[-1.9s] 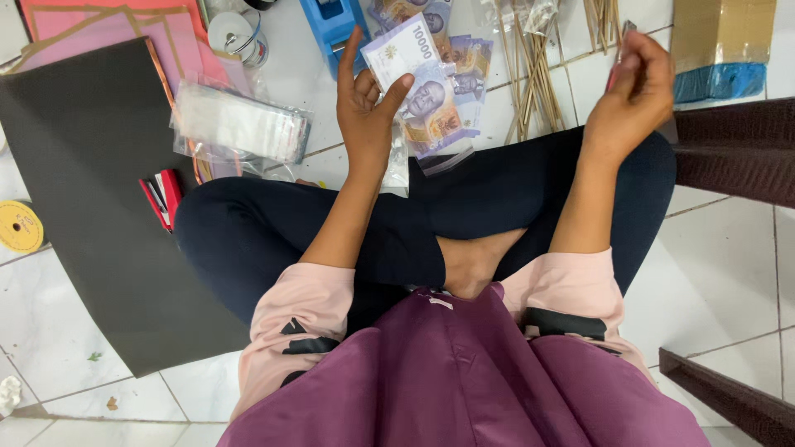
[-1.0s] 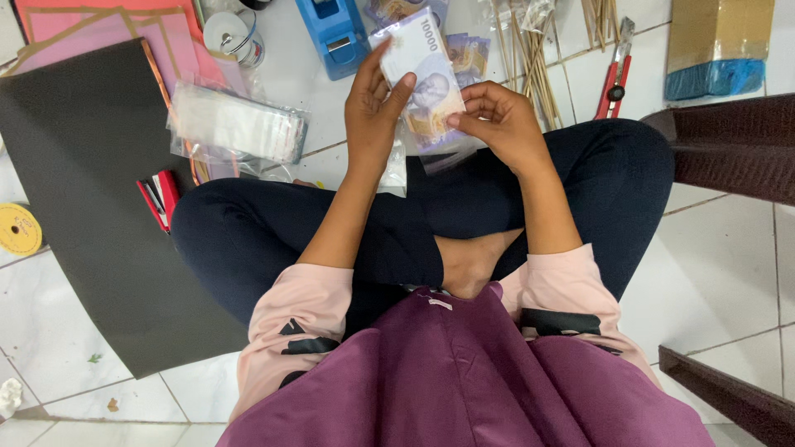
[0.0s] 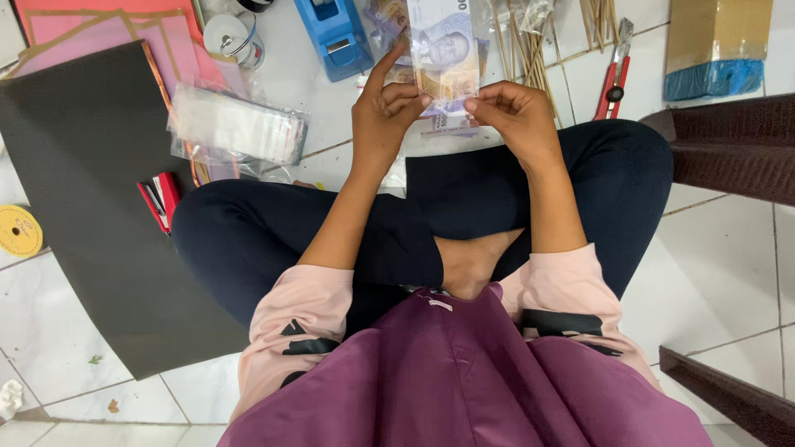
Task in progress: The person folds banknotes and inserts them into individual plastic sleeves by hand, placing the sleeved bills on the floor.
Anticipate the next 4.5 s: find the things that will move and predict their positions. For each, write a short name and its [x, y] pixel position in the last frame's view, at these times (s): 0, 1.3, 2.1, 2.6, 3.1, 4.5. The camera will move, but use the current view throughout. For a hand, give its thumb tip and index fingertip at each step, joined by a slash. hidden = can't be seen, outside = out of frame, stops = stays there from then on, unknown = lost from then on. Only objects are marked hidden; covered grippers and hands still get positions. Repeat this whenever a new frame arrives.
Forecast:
purple banknote in clear sleeve: [443, 47] [446, 48] [444, 69] [437, 135] [425, 145] [249, 83]
left hand: [430, 98]/[400, 48] [418, 96]/[406, 69] [427, 91]/[430, 82] [427, 96]/[424, 85] [425, 107]/[440, 100] [223, 63]/[206, 25]
right hand: [466, 105]/[470, 102] [471, 109]/[475, 94] [472, 86]/[472, 80] [473, 95]/[476, 95] [459, 108]/[462, 105] [333, 53]/[331, 51]

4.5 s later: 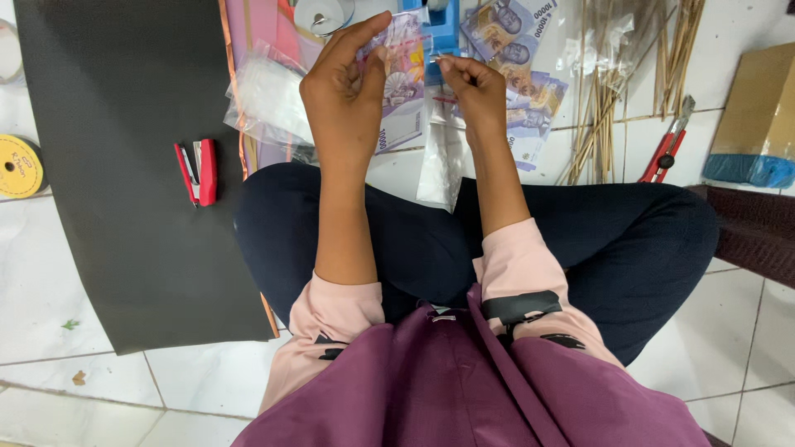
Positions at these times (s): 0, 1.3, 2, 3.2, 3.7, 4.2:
purple banknote in clear sleeve: [400, 84] [423, 78] [457, 60] [498, 94] [512, 95] [509, 47]
left hand: [377, 57]/[385, 17] [403, 54]/[417, 20] [441, 59]/[461, 31] [473, 91]/[502, 74] [444, 125]/[437, 114] [438, 128]/[418, 93]
right hand: [443, 63]/[439, 59] [485, 99]/[482, 95] [460, 66]/[451, 67] [507, 79]/[508, 70] [578, 106]/[570, 73] [784, 170]/[783, 132]

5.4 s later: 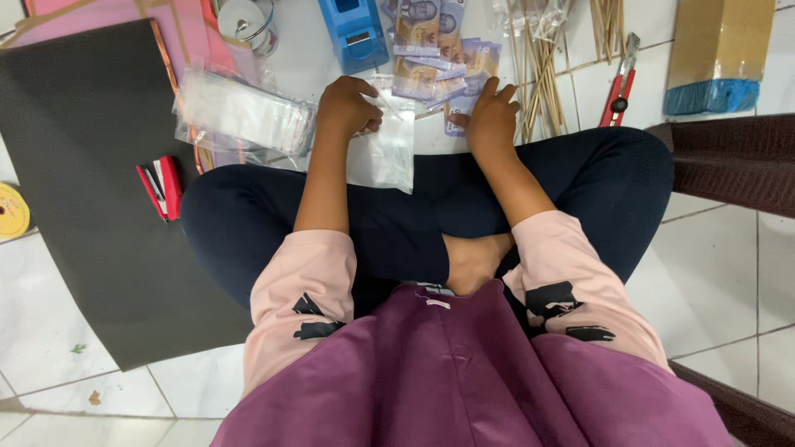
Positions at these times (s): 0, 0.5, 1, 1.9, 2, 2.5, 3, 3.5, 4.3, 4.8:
purple 10000 rupiah banknote: [475, 75] [498, 67] [511, 30] [523, 22] [517, 31] [481, 83] [467, 100] [466, 115] [435, 131] [437, 129]
clear plastic sleeve: [379, 137] [406, 91] [429, 86] [434, 86] [436, 86] [440, 96] [444, 107] [442, 129] [417, 144] [419, 142]
left hand: [372, 123]/[375, 98] [395, 98]/[387, 80] [419, 90]/[410, 65] [428, 85]/[422, 61] [429, 84]/[423, 62] [441, 109]/[437, 91] [445, 121]/[445, 102] [446, 122]/[445, 116] [447, 118]/[449, 102] [453, 123]/[447, 97]
right hand: [451, 115]/[493, 85] [515, 92]/[518, 81] [509, 68]/[518, 60] [520, 67]/[523, 43] [509, 62]/[512, 50] [502, 65]/[499, 67] [482, 96]/[475, 104] [464, 106]/[478, 77] [457, 123]/[463, 106] [456, 118]/[456, 92]

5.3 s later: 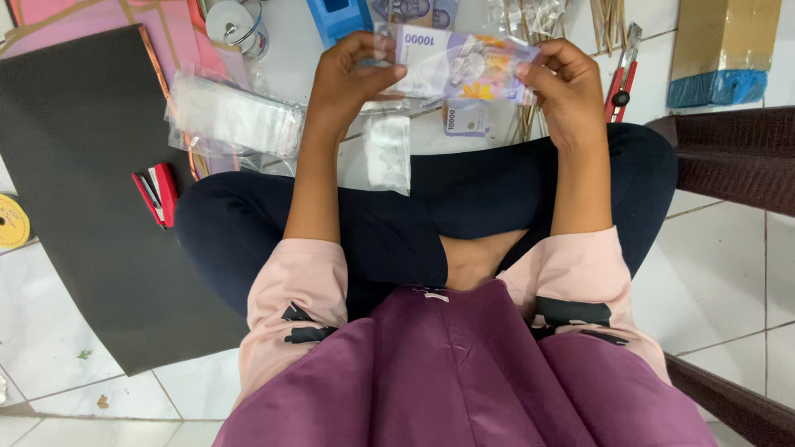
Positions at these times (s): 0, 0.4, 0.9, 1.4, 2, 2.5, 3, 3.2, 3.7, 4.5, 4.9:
purple 10000 rupiah banknote: [466, 66] [451, 79] [447, 78] [444, 77] [433, 62] [425, 148] [431, 129] [438, 122] [444, 128] [444, 127] [421, 124]
clear plastic sleeve: [447, 65] [445, 79] [447, 78] [448, 77] [443, 64] [430, 143] [434, 121] [440, 112] [444, 125] [444, 124] [421, 122]
left hand: [405, 71]/[393, 50] [404, 75]/[402, 61] [411, 79]/[411, 62] [415, 82]/[416, 59] [403, 66]/[400, 44] [445, 108]/[452, 91] [433, 75]/[424, 79] [428, 74]/[429, 78] [431, 76]/[440, 68] [431, 79]/[439, 74] [424, 78]/[433, 72]
right hand: [519, 69]/[531, 58] [496, 86]/[498, 84] [483, 92]/[493, 86] [479, 94]/[497, 87] [519, 53]/[506, 62] [467, 129]/[467, 111] [463, 89]/[467, 77] [469, 86]/[471, 73] [480, 81]/[478, 75] [474, 84]/[485, 64] [451, 79]/[465, 51]

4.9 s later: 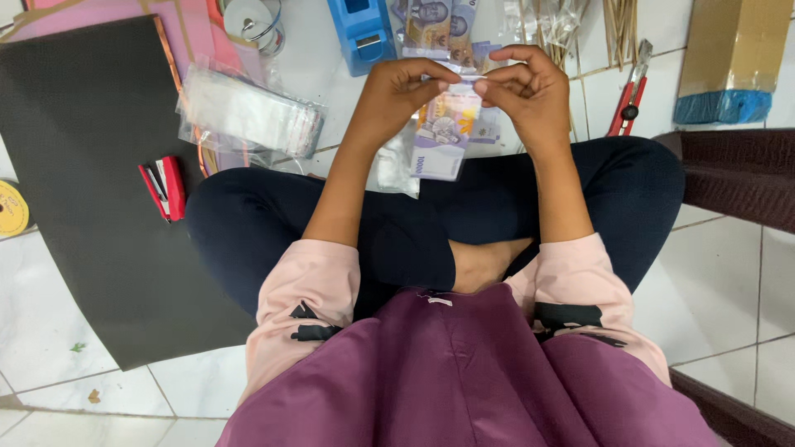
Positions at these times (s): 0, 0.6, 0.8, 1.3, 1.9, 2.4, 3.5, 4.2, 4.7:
purple 10000 rupiah banknote: [443, 129] [313, 76] [311, 70] [319, 69] [326, 74] [326, 71] [349, 57] [361, 55] [375, 53]
clear plastic sleeve: [443, 127] [312, 73] [311, 68] [319, 67] [326, 72] [325, 69] [349, 55] [360, 52] [375, 51]
left hand: [449, 83]/[460, 78] [272, 32]/[286, 8] [277, 33]/[288, 9] [284, 36]/[295, 7] [293, 37]/[304, 10] [297, 37]/[308, 10] [325, 32]/outside [346, 30]/[359, 1] [359, 41]/[376, 15]
right hand: [476, 85]/[491, 59] [365, 21]/[368, 40] [362, 25]/[365, 31] [370, 53]/[373, 64] [369, 59]/[370, 57] [368, 67]/[368, 56] [380, 41]/[380, 38] [363, 34]/[360, 33] [371, 41]/[379, 43]

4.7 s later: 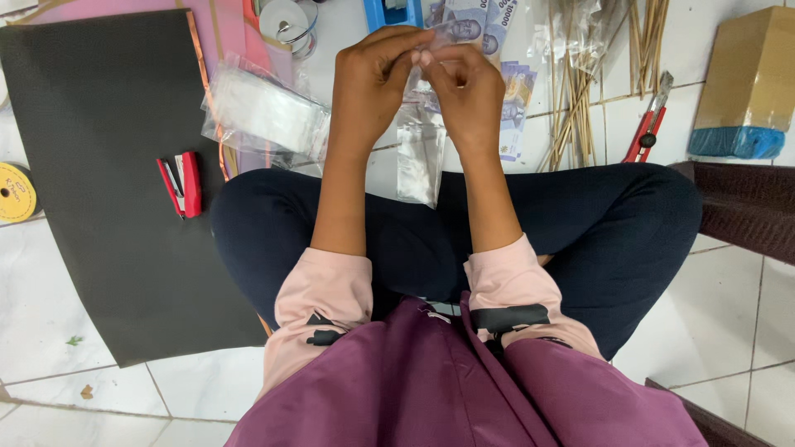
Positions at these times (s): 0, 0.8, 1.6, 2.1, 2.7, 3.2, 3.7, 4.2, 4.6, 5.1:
purple 10000 rupiah banknote: [425, 68] [480, 55] [486, 56] [469, 46] [461, 48] stops
clear plastic sleeve: [425, 66] [480, 55] [486, 56] [469, 46] [461, 48] stops
purple 10000 rupiah banknote: [513, 109] [513, 109] [513, 109] [513, 109] [513, 109] [531, 127] [590, 284] [670, 299] [644, 283] [634, 275]
clear plastic sleeve: hidden [423, 153] [423, 153] [423, 153] [418, 151] [419, 156] [460, 129] [469, 133] [475, 137] [496, 149]
left hand: [411, 55]/[433, 32] [407, 114]/[409, 107] [418, 122]/[391, 90] [403, 120]/[385, 86] [412, 118]/[407, 110] [423, 117]/[409, 108] [458, 134]/[454, 106] [474, 149]/[474, 118] [482, 152]/[485, 116] [478, 162]/[507, 137]
right hand: [422, 56]/[428, 58] [505, 71]/[492, 30] [487, 67]/[504, 64] [477, 49]/[479, 25] [487, 134]/[536, 112] [500, 126]/[530, 127] [557, 184]/[554, 160] [564, 165]/[576, 153] [534, 156]/[546, 157] [540, 156]/[560, 171]

